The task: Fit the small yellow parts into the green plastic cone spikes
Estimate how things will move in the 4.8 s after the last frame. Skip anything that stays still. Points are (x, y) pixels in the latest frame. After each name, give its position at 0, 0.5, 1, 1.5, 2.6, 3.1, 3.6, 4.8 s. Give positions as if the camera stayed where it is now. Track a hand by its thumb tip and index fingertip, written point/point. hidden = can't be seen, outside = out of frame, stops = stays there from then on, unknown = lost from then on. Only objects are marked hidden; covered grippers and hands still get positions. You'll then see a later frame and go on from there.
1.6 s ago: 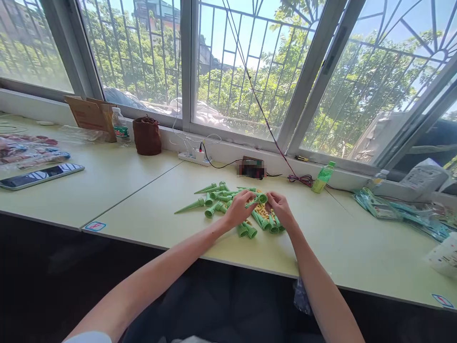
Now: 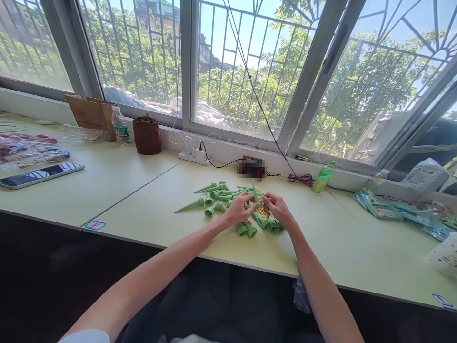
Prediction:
green plastic cone spike: (256, 195) (257, 195) (257, 196) (257, 197) (258, 200) (258, 201) stops

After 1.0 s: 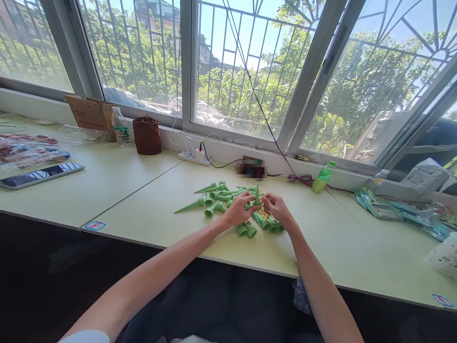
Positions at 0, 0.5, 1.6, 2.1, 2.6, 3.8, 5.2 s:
left hand: (260, 207)/(257, 206) (260, 207)/(258, 205) (258, 207)/(260, 202) (259, 209)/(260, 205) (258, 208)/(264, 202) (259, 200)/(253, 208) (259, 206)/(262, 197)

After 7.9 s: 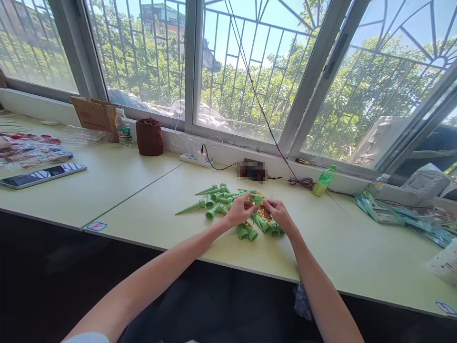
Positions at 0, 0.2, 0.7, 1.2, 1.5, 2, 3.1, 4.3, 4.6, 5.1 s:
green plastic cone spike: (258, 200) (259, 199) (259, 200) (257, 202) (257, 206) (257, 207) (258, 201) (254, 213) stops
right hand: (263, 200)/(265, 211) (264, 200)/(265, 210) (264, 201)/(268, 211) (263, 201)/(266, 212) (262, 202)/(266, 213) (261, 203)/(267, 213) (263, 199)/(266, 211) (256, 206)/(265, 214) stops

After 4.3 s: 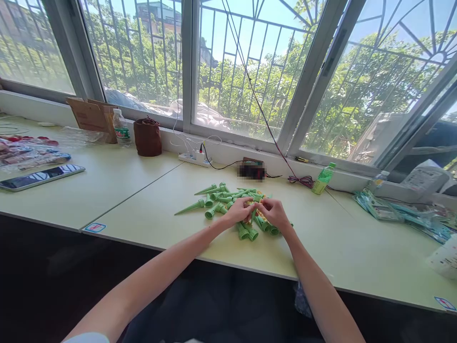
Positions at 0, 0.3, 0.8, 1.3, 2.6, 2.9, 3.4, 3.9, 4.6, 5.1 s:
green plastic cone spike: (253, 212) (254, 212) (253, 212) (255, 199) (258, 198) (255, 202) (256, 195) stops
left hand: (259, 204)/(257, 200) (260, 206)/(259, 205) (259, 207)/(259, 205) (262, 205)/(254, 201) (254, 191)/(255, 208) (256, 194)/(254, 208) (259, 205)/(259, 206) (258, 205)/(260, 205) (255, 208)/(258, 211) (256, 209)/(259, 210)
right hand: (256, 204)/(264, 212) (255, 205)/(265, 213) (254, 205)/(263, 214) (259, 198)/(265, 210) (264, 195)/(266, 205) (260, 199)/(263, 207) (260, 198)/(264, 210) (258, 199)/(264, 210) (252, 207)/(261, 216) (252, 207)/(261, 215)

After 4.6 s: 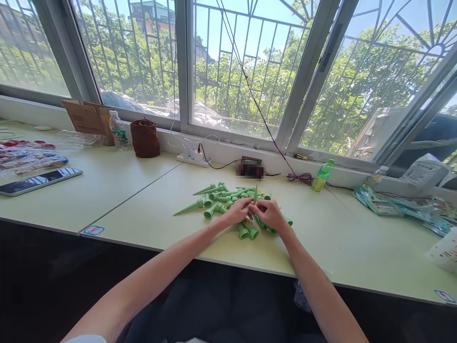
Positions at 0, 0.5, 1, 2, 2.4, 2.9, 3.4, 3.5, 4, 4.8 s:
green plastic cone spike: (256, 196) (256, 196) (250, 192) (249, 201) (248, 203) hidden hidden hidden hidden hidden
small yellow plastic part: hidden hidden hidden hidden hidden hidden hidden hidden (262, 213) (272, 194)
left hand: (255, 207)/(257, 209) (256, 208)/(258, 209) (253, 198)/(250, 199) (249, 208)/(250, 205) (252, 205)/(251, 199) (252, 197)/(250, 198) stops
right hand: (251, 205)/(261, 214) (251, 206)/(261, 214) (269, 191)/(270, 202) (265, 201)/(264, 203) (266, 205)/(263, 204) (265, 206)/(263, 207) (266, 205)/(265, 206) (266, 208)/(264, 209) (263, 212)/(263, 214) (271, 194)/(270, 193)

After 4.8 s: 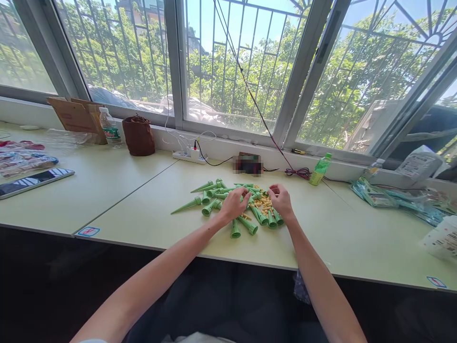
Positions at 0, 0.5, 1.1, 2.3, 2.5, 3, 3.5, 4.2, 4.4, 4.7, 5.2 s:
green plastic cone spike: hidden (247, 200) (244, 191) stops
small yellow plastic part: (270, 190) (261, 194) (259, 194) (256, 196) stops
right hand: (269, 189)/(268, 188) (260, 194)/(260, 196) (258, 194)/(259, 196) (255, 198)/(256, 198) (255, 199)/(255, 198) (254, 200)/(253, 199) (255, 198)/(254, 198) (255, 200)/(254, 203) stops

